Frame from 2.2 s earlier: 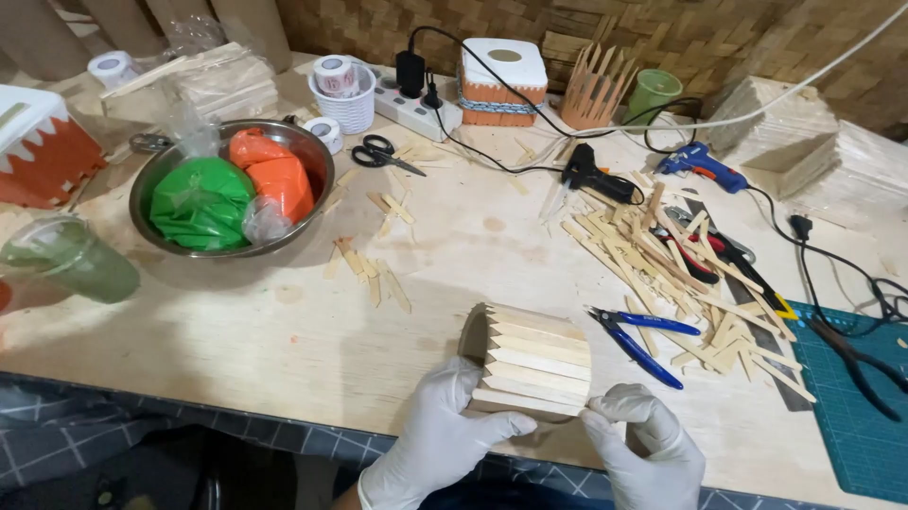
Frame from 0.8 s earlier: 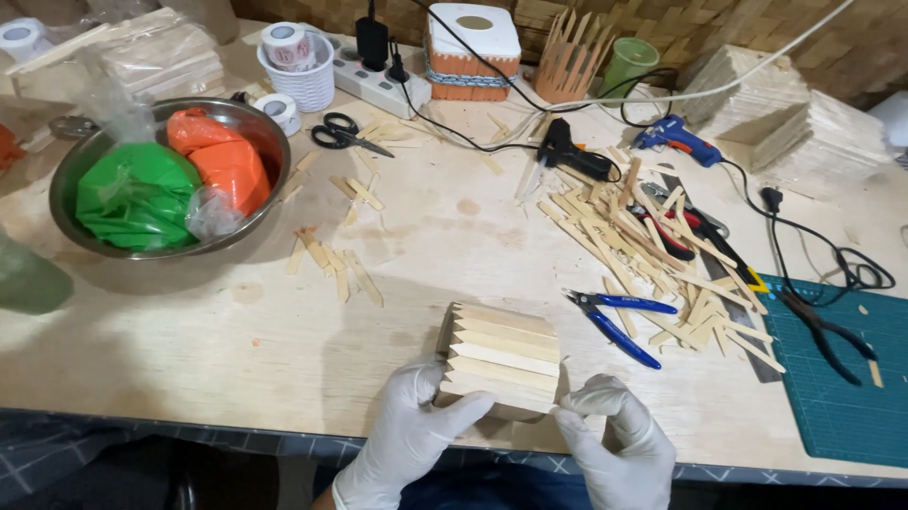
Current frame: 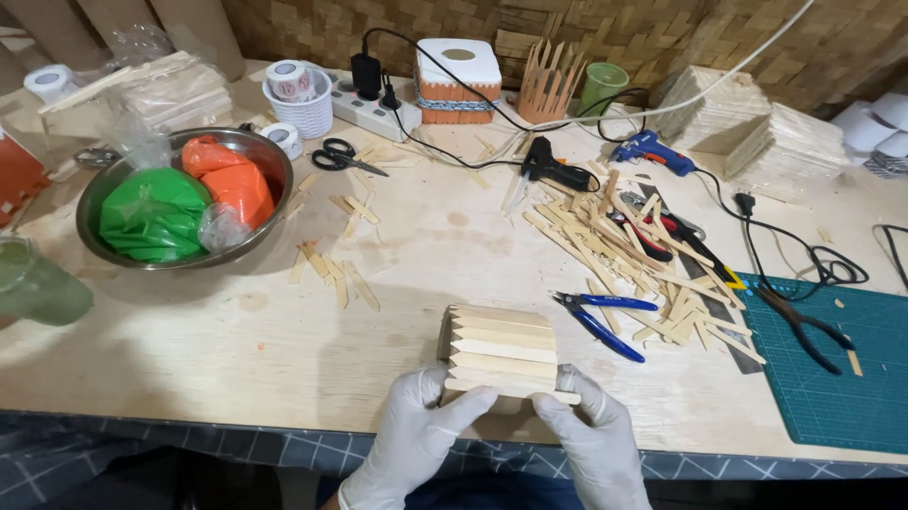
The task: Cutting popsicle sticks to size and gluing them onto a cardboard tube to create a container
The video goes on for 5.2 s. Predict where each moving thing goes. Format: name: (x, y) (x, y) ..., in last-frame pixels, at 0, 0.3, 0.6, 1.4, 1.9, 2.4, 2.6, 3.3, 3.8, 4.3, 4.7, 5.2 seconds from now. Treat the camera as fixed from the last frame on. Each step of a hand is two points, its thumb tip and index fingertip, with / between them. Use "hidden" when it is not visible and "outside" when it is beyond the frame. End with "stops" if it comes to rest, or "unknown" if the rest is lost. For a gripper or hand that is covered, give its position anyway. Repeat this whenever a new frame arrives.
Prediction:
cardboard tube partly covered with popsicle sticks: (498, 354) (500, 357) (499, 355) (469, 261) (453, 238) (451, 240) (452, 242) (446, 238) stops
blue-handled flush cutters: (597, 315) (597, 315) (597, 315) (597, 315) (594, 310) (611, 285) (607, 299) (526, 315) (521, 310) stops
wooden popsicle stick: (512, 390) (513, 397) (512, 392) (485, 284) (466, 257) (465, 258) (463, 254) (457, 260) stops
left hand: (492, 391)/(502, 372) (492, 400)/(497, 380) (497, 394)/(510, 370) (480, 279)/(477, 276) (457, 253)/(448, 252) (445, 257)/(451, 250) (444, 256)/(452, 249) (434, 262)/(439, 259) (436, 264)/(445, 251) (437, 269)/(442, 254) (437, 270)/(442, 255) (434, 267)/(439, 262)
right hand: (536, 397)/(537, 369) (533, 401)/(534, 380) (534, 395)/(533, 376) (523, 333)/(549, 261) (595, 345)/(624, 291) (612, 310)/(636, 269) (621, 322)/(612, 298) (536, 337)/(524, 316) (526, 332)/(530, 308) stops

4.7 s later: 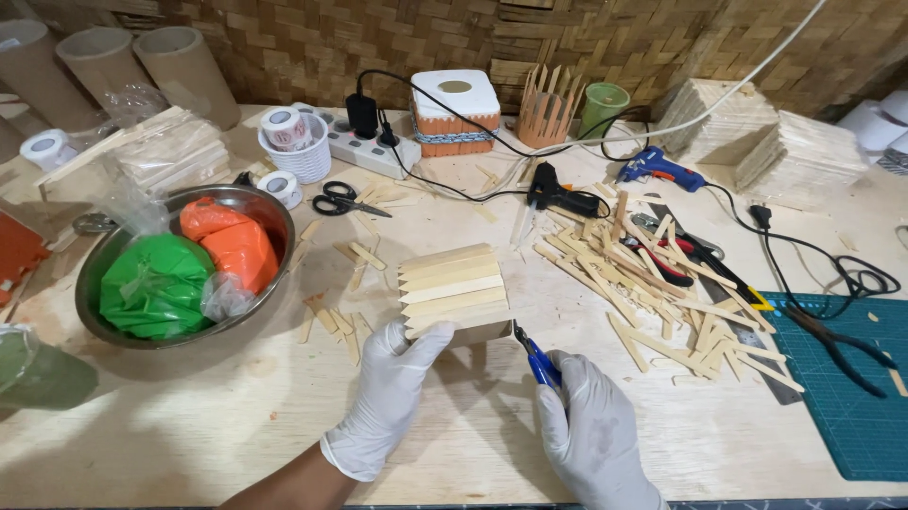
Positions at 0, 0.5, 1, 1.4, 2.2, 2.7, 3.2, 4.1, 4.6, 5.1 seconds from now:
cardboard tube partly covered with popsicle sticks: (454, 293) (452, 294) (458, 300) (460, 301) (465, 307) (467, 309) (472, 310) (455, 258) (457, 275) (457, 275)
blue-handled flush cutters: (539, 363) (537, 360) (540, 366) (542, 369) (544, 381) (547, 384) (567, 374) (643, 425) (606, 471) (592, 480)
wooden popsicle stick: (470, 320) (468, 319) (472, 324) (473, 326) (478, 339) (481, 340) (490, 323) (508, 388) (521, 436) (507, 452)
left hand: (448, 328)/(451, 309) (444, 323)/(448, 316) (451, 329)/(456, 317) (452, 333)/(459, 318) (458, 343)/(467, 334) (459, 344)/(466, 337) (465, 344)/(467, 320) (511, 298)/(513, 250) (555, 448)/(552, 431) (541, 448)/(537, 440)
right hand: (544, 389)/(548, 360) (544, 389)/(546, 363) (540, 390)/(549, 356) (538, 389)/(541, 355) (535, 399)/(542, 380) (538, 395)/(553, 392) (560, 384)/(563, 383) (634, 432)/(637, 424) (596, 482)/(599, 471) (582, 489)/(606, 473)

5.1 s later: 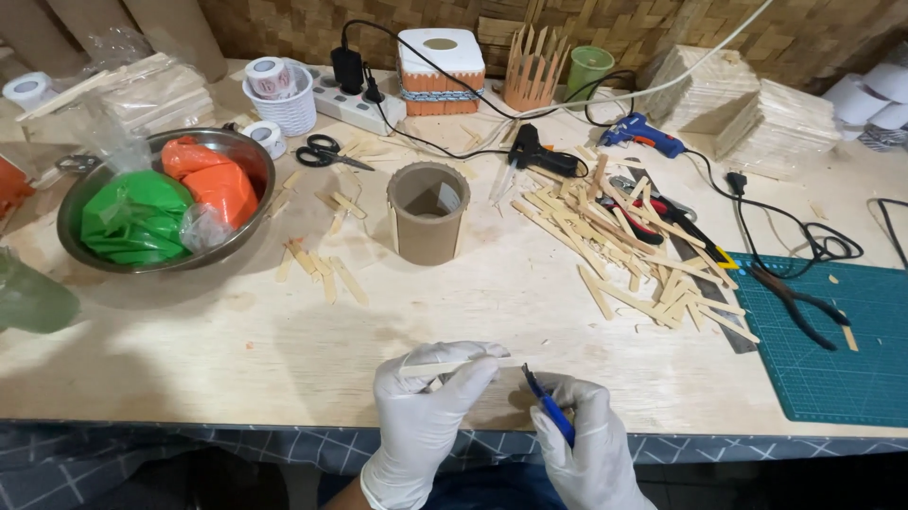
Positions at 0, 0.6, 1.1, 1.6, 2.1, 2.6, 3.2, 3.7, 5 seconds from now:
blue-handled flush cutters: (549, 407) (536, 405) (538, 399) (539, 398) (538, 395) (541, 393) (533, 378) (600, 388) (579, 399)
wooden popsicle stick: (464, 366) (465, 360) (468, 359) (470, 361) (471, 360) (476, 355) (473, 340) (493, 350) (469, 360)
left hand: (495, 362)/(492, 356) (487, 348)/(486, 356) (489, 347)/(494, 358) (492, 347)/(492, 353) (491, 346)/(491, 352) (496, 345)/(499, 352) (486, 330)/(495, 338) (506, 348)/(515, 347) (489, 350)/(503, 346)
right hand: (540, 415)/(563, 403) (536, 421)/(540, 385) (543, 414)/(529, 365) (543, 408)/(537, 368) (546, 401)/(526, 370) (536, 393)/(523, 384) (528, 392)/(542, 370) (564, 407)/(557, 374) (571, 405)/(527, 410)

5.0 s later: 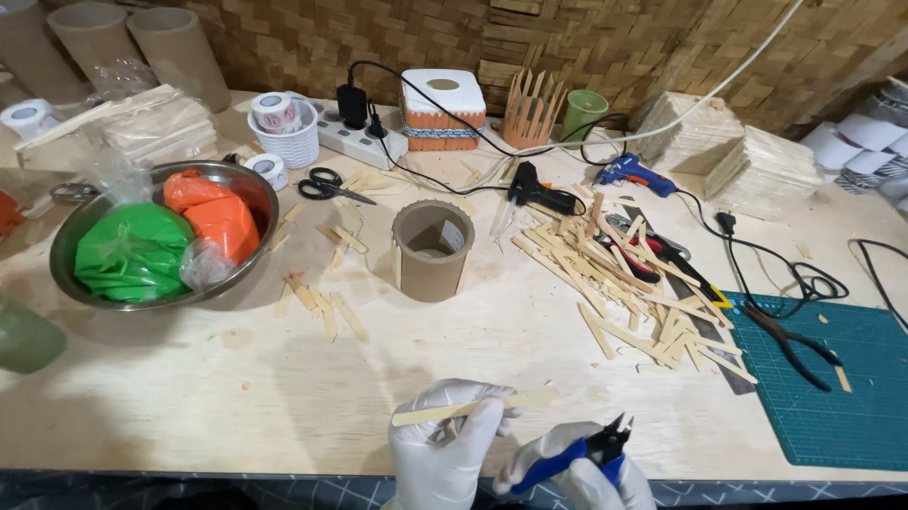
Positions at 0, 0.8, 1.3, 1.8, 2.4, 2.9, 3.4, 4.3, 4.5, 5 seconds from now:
blue-handled flush cutters: (589, 453) (547, 442) (548, 443) (549, 446) (551, 447) (552, 448) (553, 449) (554, 439) (555, 435) (559, 441)
left hand: (494, 398)/(508, 393) (503, 408)/(515, 415) (503, 405)/(512, 419) (506, 411)/(513, 417) (505, 411)/(512, 415) (507, 414)/(517, 414) (505, 413)/(518, 414) (512, 396)/(515, 402) stops
right hand: (580, 460)/(535, 464) (548, 448)/(520, 423) (550, 451)/(513, 420) (550, 447)/(519, 441) (550, 447)/(521, 436) (551, 449)/(522, 439) (546, 450)/(524, 447) (535, 441)/(562, 451) (539, 437)/(525, 416) (545, 446)/(538, 433)

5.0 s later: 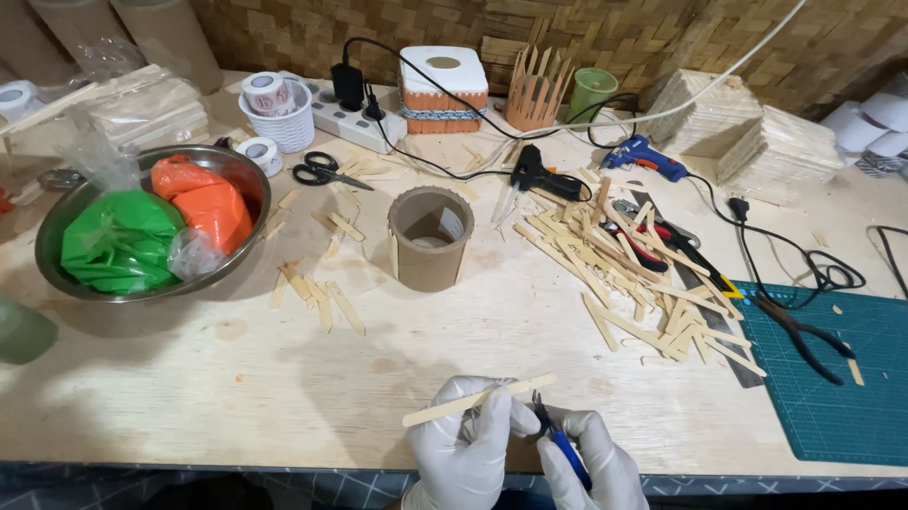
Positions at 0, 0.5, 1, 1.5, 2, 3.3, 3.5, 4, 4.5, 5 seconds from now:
blue-handled flush cutters: (558, 436) (551, 436) (552, 433) (552, 435) (561, 444) (588, 344) (593, 368) (564, 376) stops
wooden popsicle stick: (478, 399) (475, 400) (477, 403) (480, 406) (489, 420) (502, 336) (515, 334) (511, 334) (504, 331) (502, 330)
left hand: (502, 392)/(507, 398) (500, 392)/(506, 400) (503, 395)/(503, 400) (503, 397)/(509, 401) (518, 411)/(522, 417) (543, 344)/(549, 357) (558, 344)/(566, 334) (549, 335)/(558, 335) (541, 332)/(548, 341) (540, 331)/(550, 337)
right hand: (542, 441)/(536, 427) (535, 442)/(539, 434) (536, 436)/(548, 438) (540, 439)/(541, 400) (542, 435)/(535, 439) (574, 349)/(553, 344) (588, 376)/(563, 350) (577, 389)/(567, 361) (568, 391)/(563, 357) (566, 393)/(570, 360)

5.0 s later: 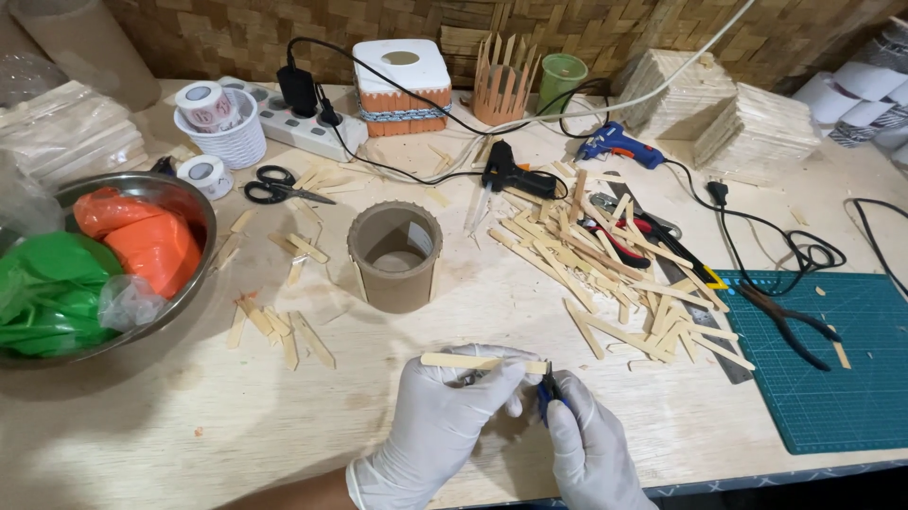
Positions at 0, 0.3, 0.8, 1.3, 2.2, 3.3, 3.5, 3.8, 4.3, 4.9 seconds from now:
blue-handled flush cutters: (549, 395) (551, 392) (551, 386) (653, 374) (579, 386) (560, 289) (559, 272) (546, 288) (528, 330) (527, 333)
wooden popsicle stick: (484, 363) (484, 362) (484, 358) (473, 344) (519, 358) (489, 325) (487, 325) (479, 312) stops
left hand: (525, 362)/(535, 366) (521, 362)/(533, 361) (518, 356)/(517, 380) (507, 345)/(521, 358) (515, 358)/(552, 328) (497, 304)/(515, 306) (495, 305)/(513, 310) (482, 310)/(502, 324) (488, 319)/(501, 336) (486, 320)/(499, 338)
right hand: (557, 413)/(560, 374) (551, 406)/(537, 409) (547, 394)/(535, 404) (678, 367)/(625, 373) (554, 387)/(555, 383) (566, 295)/(541, 292) (566, 279)/(537, 273) (572, 291)/(521, 315) (544, 342)/(541, 314) (538, 348)/(530, 318)

